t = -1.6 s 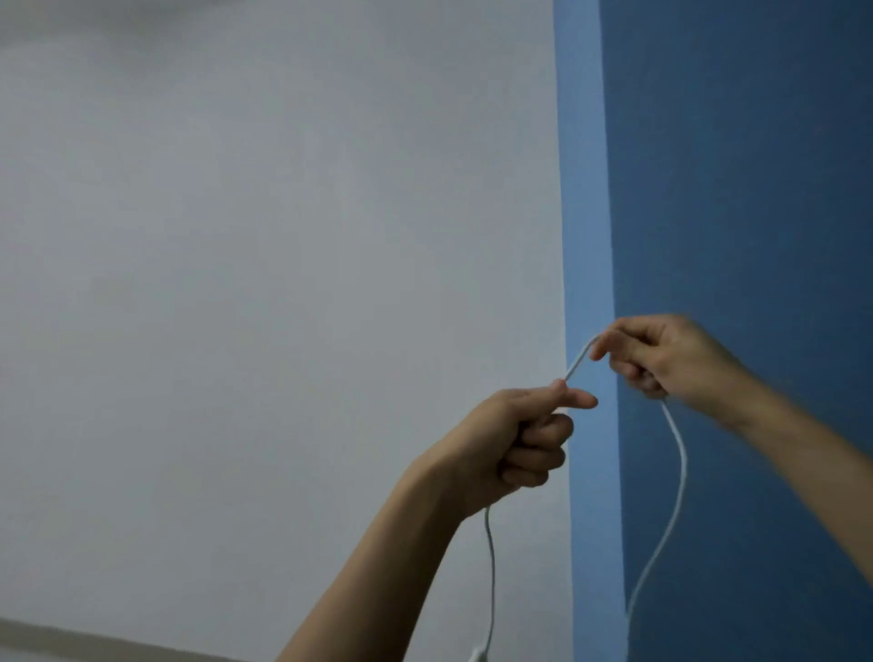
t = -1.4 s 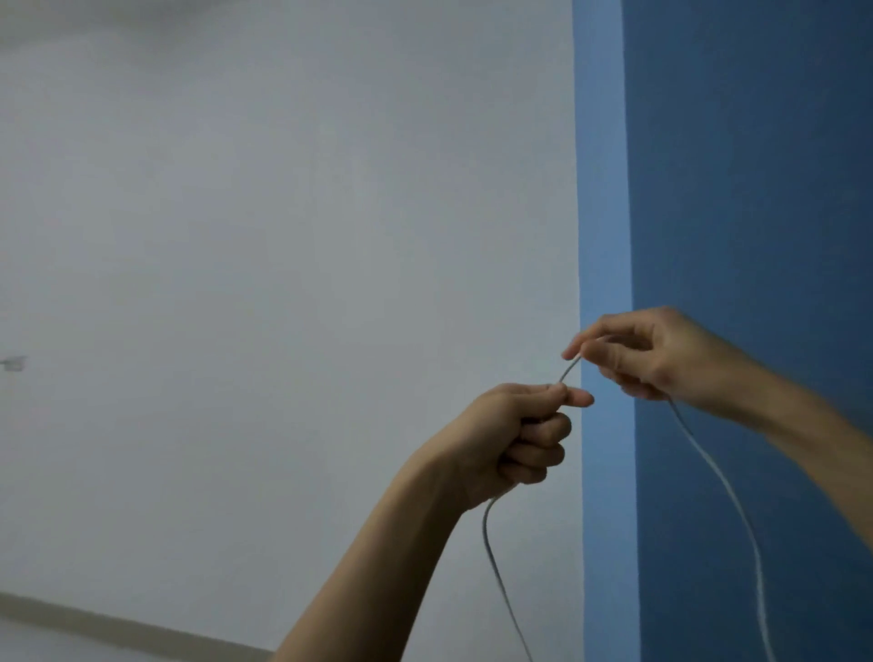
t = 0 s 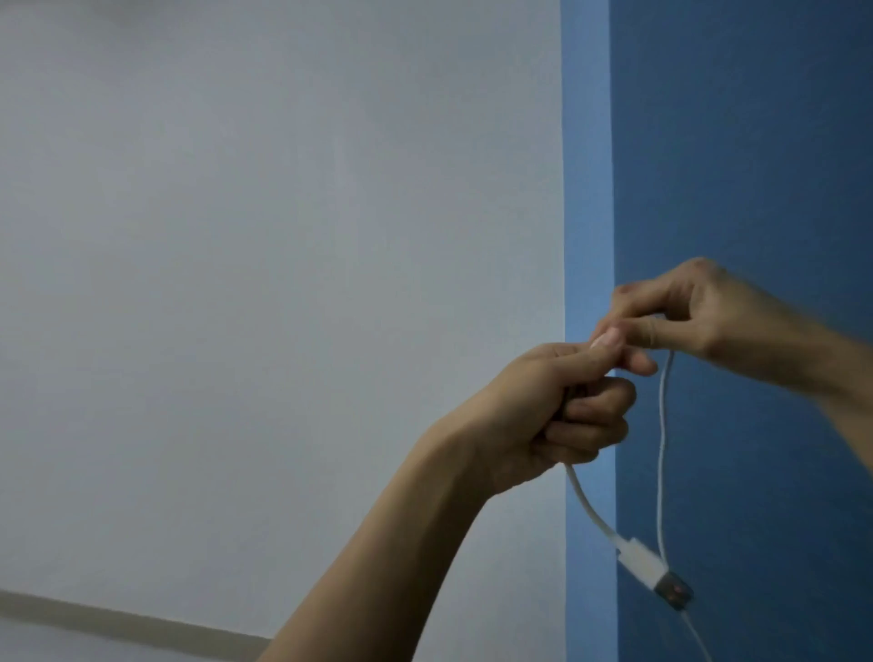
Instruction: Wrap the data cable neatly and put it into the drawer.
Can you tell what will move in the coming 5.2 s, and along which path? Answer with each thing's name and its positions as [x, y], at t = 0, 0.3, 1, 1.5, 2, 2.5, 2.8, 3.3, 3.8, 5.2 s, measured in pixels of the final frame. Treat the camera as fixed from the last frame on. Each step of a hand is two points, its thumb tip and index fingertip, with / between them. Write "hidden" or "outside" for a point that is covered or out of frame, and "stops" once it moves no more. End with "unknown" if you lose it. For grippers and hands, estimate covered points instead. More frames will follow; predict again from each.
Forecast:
white USB cable: [641, 338] [593, 338] [535, 376] [551, 388] [589, 421] [537, 386] [514, 384] [541, 417] [528, 381] [493, 369]
left hand: [616, 336]/[645, 374] [675, 405]/[781, 343] [545, 395]/[639, 342] [593, 400]/[653, 418] [660, 436]/[728, 430] [551, 400]/[637, 325] [522, 412]/[596, 377] [589, 388]/[636, 441] [548, 415]/[632, 331] [525, 394]/[575, 313]
right hand: [596, 327]/[593, 352] [592, 262]/[585, 307] [554, 379]/[550, 422] [563, 428]/[580, 482] [588, 320]/[600, 342] [492, 403]/[486, 447] [550, 446]/[553, 475] [562, 344]/[563, 363] [559, 386]/[558, 427] [523, 448]/[517, 477]

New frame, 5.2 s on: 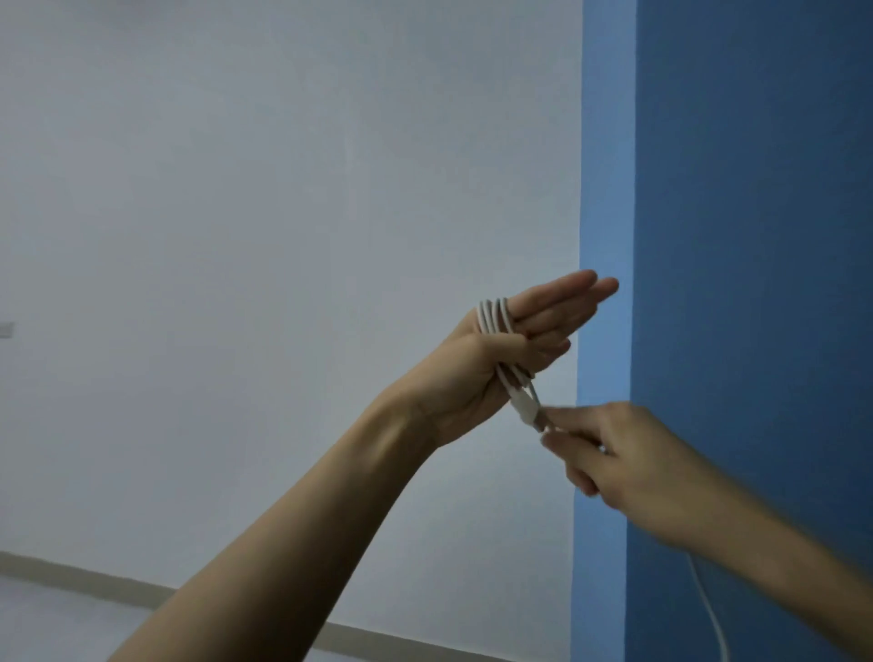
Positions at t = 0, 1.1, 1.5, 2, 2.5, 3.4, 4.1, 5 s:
white USB cable: [502, 348] [561, 376] [541, 367] [579, 419] [588, 417] [582, 401] [591, 386] [577, 380]
left hand: [536, 376]/[594, 288] [607, 349]/[670, 327] [581, 366]/[618, 368] [633, 420]/[695, 441] [672, 419]/[708, 444] [530, 293]/[545, 385] [575, 353]/[606, 374] [545, 355]/[543, 352]

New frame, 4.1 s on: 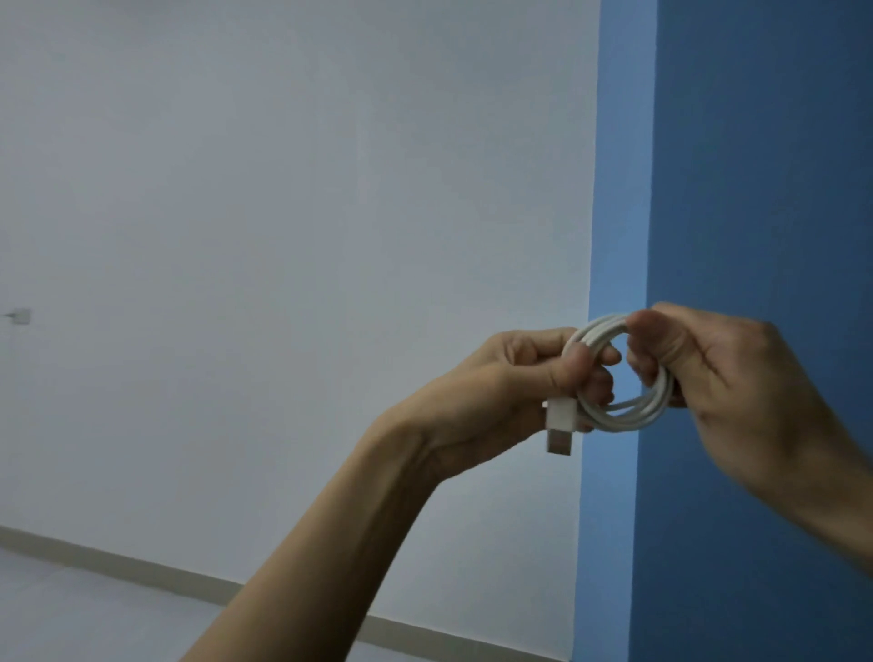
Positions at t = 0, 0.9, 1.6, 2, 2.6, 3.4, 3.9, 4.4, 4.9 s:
white USB cable: [617, 373] [600, 366] [631, 364] [629, 366] [616, 367] [653, 349] [602, 356] [585, 387] [622, 367]
left hand: [602, 339]/[632, 360] [569, 343]/[567, 339] [564, 345]/[576, 383] [618, 329]/[615, 363] [594, 328]/[587, 364] [629, 313]/[626, 354] [575, 319]/[567, 361] [572, 353]/[573, 389] [594, 327]/[645, 347]
right hand: [645, 303]/[638, 363] [623, 325]/[643, 386] [643, 320]/[665, 380] [641, 324]/[656, 376] [689, 373]/[687, 353] [623, 358]/[664, 340] [721, 361]/[656, 360] [720, 398]/[623, 384] [666, 351]/[614, 352]

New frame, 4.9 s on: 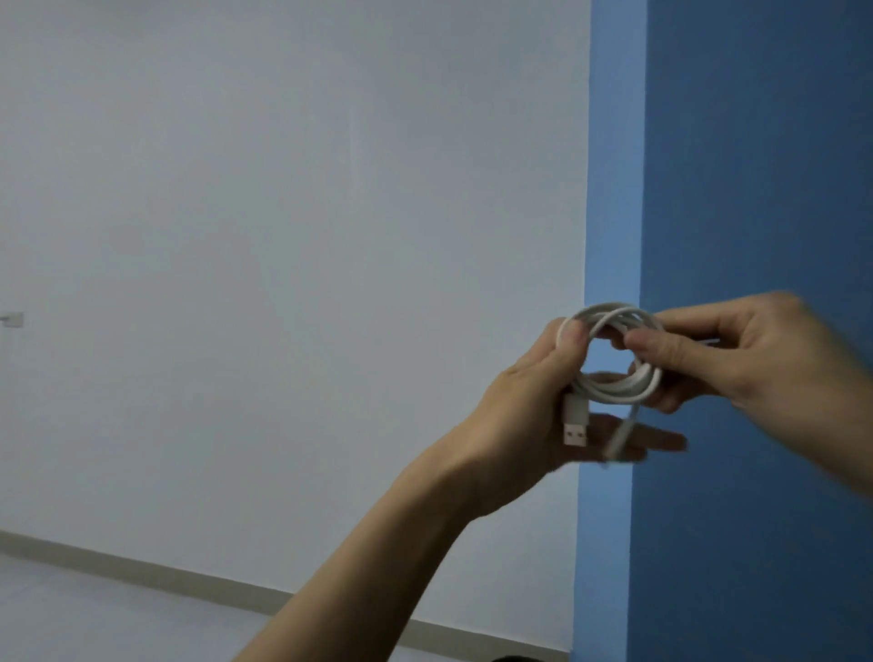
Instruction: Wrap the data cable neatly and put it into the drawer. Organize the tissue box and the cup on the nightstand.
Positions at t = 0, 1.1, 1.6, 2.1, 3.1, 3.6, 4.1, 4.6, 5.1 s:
white USB cable: [610, 355] outside outside outside outside outside outside hidden hidden
left hand: [585, 317]/[637, 336] [675, 620]/outside outside outside outside outside outside outside outside
right hand: [654, 338]/[604, 341] [764, 641]/outside outside outside outside outside outside outside outside

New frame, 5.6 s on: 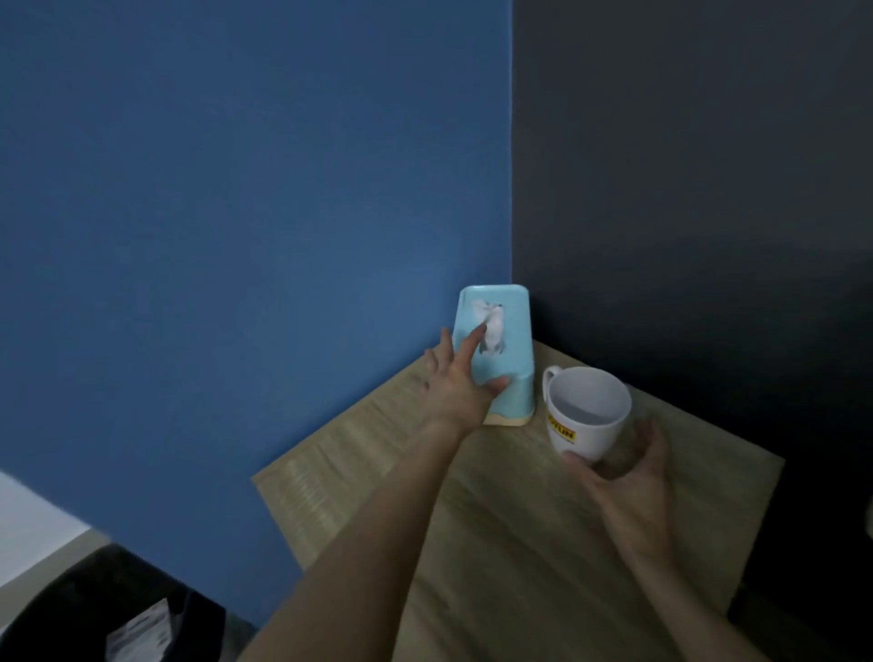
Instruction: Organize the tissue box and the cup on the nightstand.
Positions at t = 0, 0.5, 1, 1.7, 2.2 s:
light blue tissue box: [494, 349] [518, 332] [530, 318] [526, 310] [522, 319]
white mug with yellow logo: [587, 412] [625, 404] [632, 383] [616, 366] [619, 365]
left hand: [506, 377]/[481, 327] [540, 361]/[526, 334] [575, 338]/[548, 328] [561, 324]/[542, 318] [510, 416]/[499, 386]
right hand: [564, 458]/[647, 416] [602, 445]/[645, 393] [614, 425]/[653, 378] [603, 402]/[636, 361] [587, 415]/[634, 366]

